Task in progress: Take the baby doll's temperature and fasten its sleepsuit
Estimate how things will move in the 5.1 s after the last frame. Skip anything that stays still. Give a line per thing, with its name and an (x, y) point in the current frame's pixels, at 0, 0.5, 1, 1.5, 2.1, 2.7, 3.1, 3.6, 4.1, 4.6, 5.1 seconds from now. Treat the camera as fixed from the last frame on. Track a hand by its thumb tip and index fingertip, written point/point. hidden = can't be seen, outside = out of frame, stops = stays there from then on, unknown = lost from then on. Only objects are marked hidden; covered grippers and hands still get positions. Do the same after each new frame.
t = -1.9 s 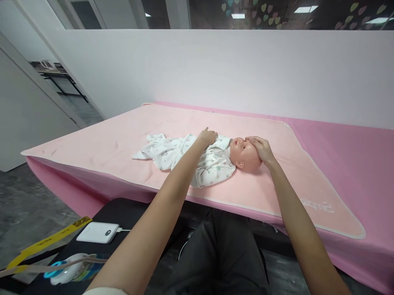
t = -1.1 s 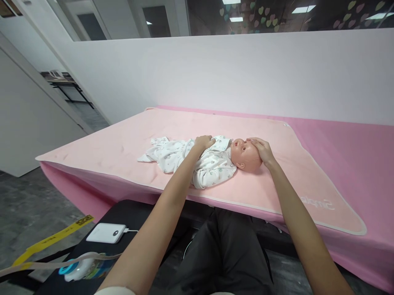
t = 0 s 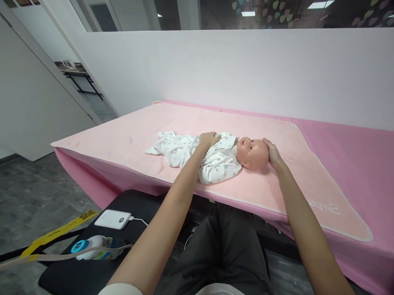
right hand: (262, 137)/(253, 144) (262, 138)/(259, 144) (263, 138)/(256, 143) (265, 137)/(258, 141) (262, 138)/(256, 143) (261, 139)/(254, 141) (267, 136)/(259, 139) (261, 138)/(256, 143) (261, 138)/(256, 143) (271, 136)/(262, 139) (261, 138)/(257, 144)

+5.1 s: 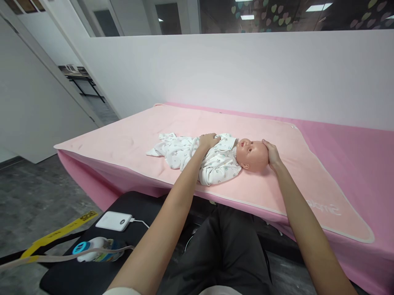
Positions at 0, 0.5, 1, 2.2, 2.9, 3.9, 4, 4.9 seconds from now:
left hand: (218, 138)/(216, 138) (218, 139)/(217, 138) (236, 158)/(232, 151) (226, 142)/(218, 149) (219, 150)/(222, 148) (216, 139)/(211, 139) stops

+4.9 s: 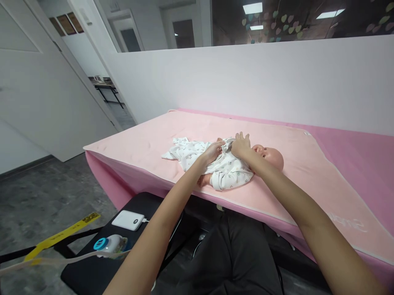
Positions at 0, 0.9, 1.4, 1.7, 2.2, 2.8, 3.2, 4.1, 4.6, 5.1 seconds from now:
blue-capped pen (mock thermometer): hidden (241, 145) (242, 135) (246, 146) (281, 193) (286, 196) stops
left hand: (228, 143)/(226, 143) (227, 142)/(225, 143) (237, 155)/(238, 155) (237, 154)/(237, 156) (237, 152)/(237, 156) (247, 154)/(248, 154) (240, 156)/(246, 155) (237, 156)/(242, 157) (234, 151)/(237, 151) (238, 156)/(241, 155)
right hand: (232, 147)/(232, 142) (249, 147)/(245, 147) (242, 132)/(240, 138) (246, 143)/(247, 151) (281, 194)/(276, 195) (246, 176)/(241, 172) (240, 166)/(231, 157) (238, 165)/(230, 163) (238, 166)/(230, 165) (240, 163)/(232, 157)

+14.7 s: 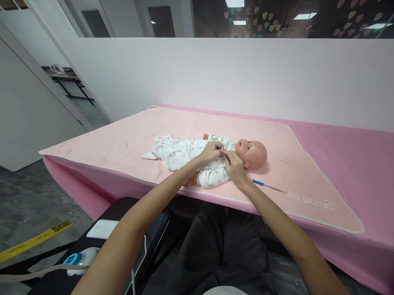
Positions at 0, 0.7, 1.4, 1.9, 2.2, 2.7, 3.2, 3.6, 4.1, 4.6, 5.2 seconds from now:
left hand: (221, 153)/(223, 155) (222, 154)/(224, 155) (225, 149)/(226, 149) (211, 156)/(212, 152) (210, 155)/(211, 151) (211, 153)/(213, 154) (213, 152)/(215, 155) (211, 152)/(214, 153) (209, 154)/(211, 152) (210, 153)/(212, 153) (203, 161)/(196, 163)
right hand: (227, 157)/(220, 153) (229, 156)/(222, 154) (226, 159)/(217, 157) (214, 156)/(207, 155) (212, 155)/(208, 154) (214, 153)/(209, 154) (215, 153)/(211, 153) (215, 153)/(210, 153) (214, 152)/(210, 153) (215, 152)/(212, 153) (205, 157)/(200, 159)

